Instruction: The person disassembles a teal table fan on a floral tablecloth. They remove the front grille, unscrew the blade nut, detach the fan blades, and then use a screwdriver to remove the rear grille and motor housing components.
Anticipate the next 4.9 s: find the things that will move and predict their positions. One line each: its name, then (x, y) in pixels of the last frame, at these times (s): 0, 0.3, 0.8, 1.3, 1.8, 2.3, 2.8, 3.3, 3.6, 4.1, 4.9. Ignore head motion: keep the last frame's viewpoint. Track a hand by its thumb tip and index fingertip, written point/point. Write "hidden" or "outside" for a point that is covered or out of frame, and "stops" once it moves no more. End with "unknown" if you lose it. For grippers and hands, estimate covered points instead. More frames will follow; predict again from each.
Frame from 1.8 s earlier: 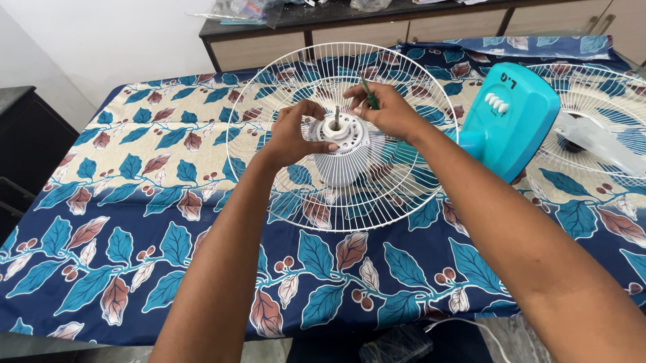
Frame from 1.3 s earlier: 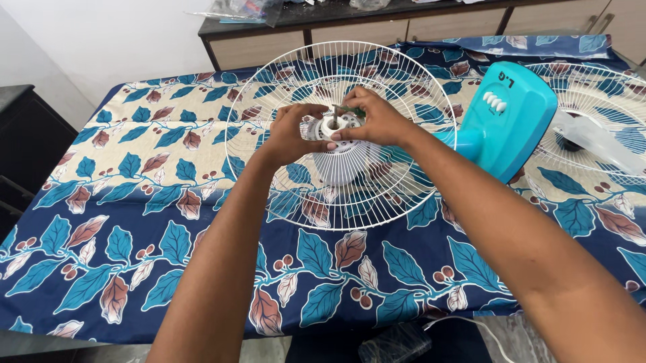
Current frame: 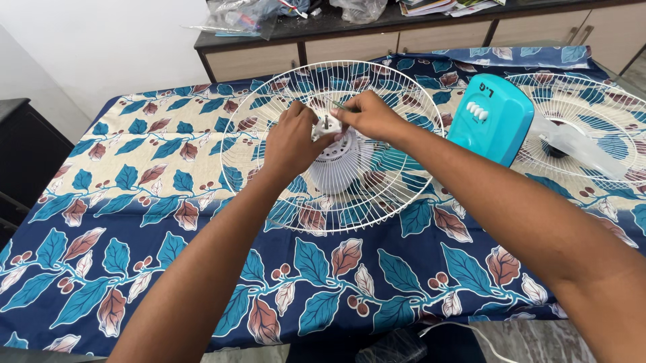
white plastic lock nut: (327, 126) (334, 118) (394, 66) (591, 108) (554, 146) (560, 153) (559, 159) stops
green screwdriver: (343, 107) (355, 98) (428, 52) outside (569, 140) (569, 137) (594, 95) (463, 114) (372, 128) (375, 148) (445, 115)
left hand: (339, 140)/(313, 126) (343, 134)/(321, 108) (355, 118)/(341, 81) (534, 182)/(537, 149) (474, 206)/(474, 178) (474, 207)/(475, 180) (475, 203)/(466, 197) (389, 144)/(381, 134) (316, 162)/(302, 130) (317, 178)/(305, 142) (227, 162)/(244, 160)
right hand: (332, 116)/(337, 126) (338, 113)/(341, 113) (403, 66)/(405, 64) (601, 107)/(606, 111) (560, 148)/(566, 145) (558, 145)/(562, 154) (569, 99)/(576, 108) (425, 62)/(411, 75) (362, 133)/(361, 121) (362, 152)/(365, 144) (426, 119)/(427, 121)

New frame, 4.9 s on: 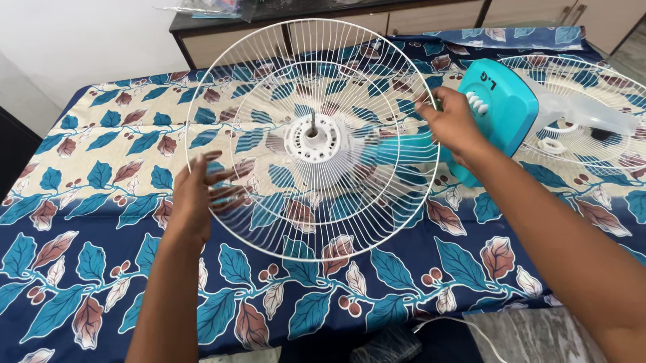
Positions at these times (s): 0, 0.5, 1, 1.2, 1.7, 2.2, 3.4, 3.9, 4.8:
teal table fan body: (419, 148) (419, 148) (419, 148) (419, 148) (419, 148) (419, 148) (419, 148) (406, 142) (400, 110)
white rear grille with open hub: (314, 138) (346, 78) (446, 35) (504, 51) (572, 197) outside (577, 143) stops
white front wire grille: (583, 113) (583, 113) (583, 113) (583, 113) (611, 93) outside (573, 126) stops
translucent fan blades: (570, 109) (570, 109) (570, 109) (570, 109) (605, 96) outside (570, 122) stops
white plastic lock nut: (551, 146) hidden hidden hidden hidden outside (571, 149) (571, 149) hidden
left hand: (201, 157)/(220, 155) (215, 99)/(237, 99) (318, 88)/(328, 90) (386, 91)/(378, 93) (432, 161)/(430, 151) (562, 231)/(541, 211) (492, 217)/(496, 204) (337, 158)/(268, 120) (332, 147)/(284, 118)
right hand: (416, 106)/(417, 107) (511, 2)/(488, 26) (561, 164)/(576, 149) (570, 174)/(577, 153) outside outside (598, 173)/(604, 155) (404, 165)/(399, 128) (376, 156)/(381, 128)

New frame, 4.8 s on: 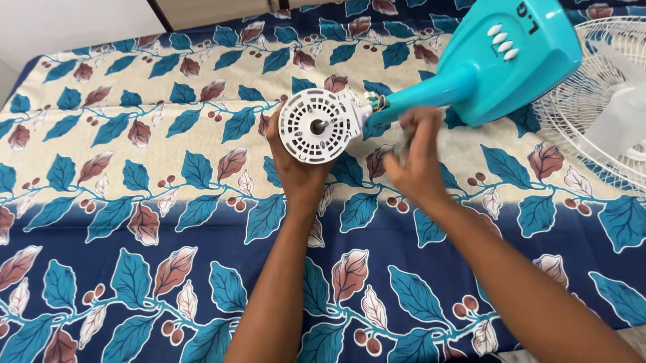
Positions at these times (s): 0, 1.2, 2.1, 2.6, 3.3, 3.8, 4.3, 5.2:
green screwdriver: hidden (392, 137) (386, 161) (387, 160) (392, 96) (379, 107) (374, 114) (360, 114)
left hand: (343, 144)/(282, 108) (344, 145)/(286, 108) (349, 153)/(284, 112) (357, 165)/(292, 106) (351, 154)/(291, 109) stops
right hand: (396, 153)/(405, 119) (391, 147)/(394, 130) (380, 165)/(377, 150) (379, 165)/(381, 149) (379, 94)/(387, 88) (373, 102)/(379, 99) (371, 109)/(377, 111) (366, 123)/(362, 100)

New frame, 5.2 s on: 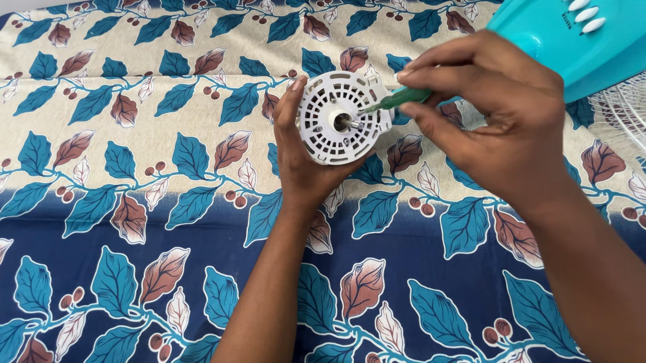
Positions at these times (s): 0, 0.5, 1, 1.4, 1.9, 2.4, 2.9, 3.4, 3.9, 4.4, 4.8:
teal table fan body: (495, 61) (490, 63) (480, 74) (474, 80) (471, 79) (469, 77) (483, 67) (483, 66) (476, 73) (474, 76) (478, 73)
green screwdriver: (399, 99) (400, 105) (420, 97) (423, 86) (448, 98) (477, 110) (428, 116) (406, 113) (403, 116) (402, 118) (397, 125)
left hand: (375, 148)/(297, 87) (373, 147)/(297, 86) (375, 148)/(299, 88) (373, 146)/(299, 89) (375, 145)/(299, 88) (373, 147)/(299, 90) (370, 143)/(290, 90) (368, 144)/(285, 90) (369, 144)/(291, 91) stops
right hand: (405, 111)/(404, 80) (404, 117)/(404, 79) (438, 74)/(424, 63) (369, 134)/(365, 115) (389, 109)/(375, 80) (492, 41)/(445, 77) (449, 69)/(412, 109) (401, 108)/(404, 102) (387, 123)/(393, 112) (388, 123)/(392, 112) (374, 132)/(380, 117)

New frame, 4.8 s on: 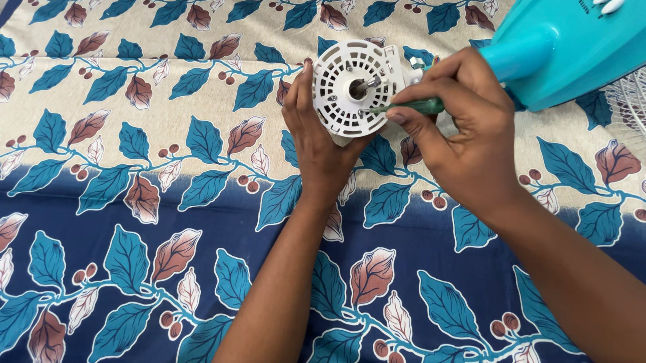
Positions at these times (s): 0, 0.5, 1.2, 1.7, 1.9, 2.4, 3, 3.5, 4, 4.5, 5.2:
teal table fan body: (497, 57) (490, 57) (490, 55) (489, 52) (485, 54) (478, 52) (481, 55) (480, 63) stops
green screwdriver: (414, 107) (402, 102) (389, 105) (388, 102) (389, 103) (384, 105) (387, 98) (394, 89) (399, 97) stops
right hand: (390, 113)/(397, 98) (398, 106)/(421, 75) (391, 116)/(411, 97) (395, 109)/(415, 89) (397, 110)/(413, 96) (397, 113)/(412, 100) (405, 97)/(413, 88) (395, 109)/(412, 63) (406, 101)/(412, 67) (402, 101)/(414, 69) (401, 106)/(417, 70)

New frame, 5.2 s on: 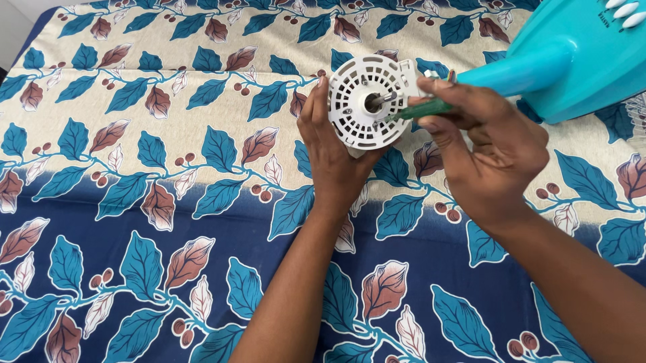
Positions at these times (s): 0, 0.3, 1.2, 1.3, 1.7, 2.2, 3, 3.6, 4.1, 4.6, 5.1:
teal table fan body: (500, 75) (501, 64) (509, 68) (506, 69) (508, 68) (503, 74) (501, 79) (494, 81) (502, 79) (513, 80) (527, 91)
green screwdriver: (422, 109) (420, 107) (425, 98) (422, 105) (424, 98) (420, 106) (417, 107) (412, 103) (469, 123) (489, 151) (485, 153)
small metal screw: (376, 125) (376, 125) (376, 125) (376, 125) (376, 125) (376, 125) (376, 125) (381, 121) (427, 114) (455, 151) (452, 152)
left hand: (397, 140)/(323, 85) (395, 139)/(324, 83) (398, 138)/(327, 84) (399, 137)/(327, 83) (400, 138)/(328, 84) (401, 138)/(328, 86) (394, 135)/(328, 83) (390, 133)/(326, 82) (399, 138)/(327, 85) (405, 142)/(373, 98) (392, 139)/(360, 82)
right hand: (423, 121)/(441, 86) (438, 109)/(454, 82) (437, 99)/(452, 77) (437, 104)/(450, 86) (440, 108)/(459, 82) (433, 110)/(444, 86) (385, 141)/(388, 117) (377, 131)/(387, 118) (430, 122)/(438, 117) (461, 154)/(459, 149) (460, 158)/(458, 151)

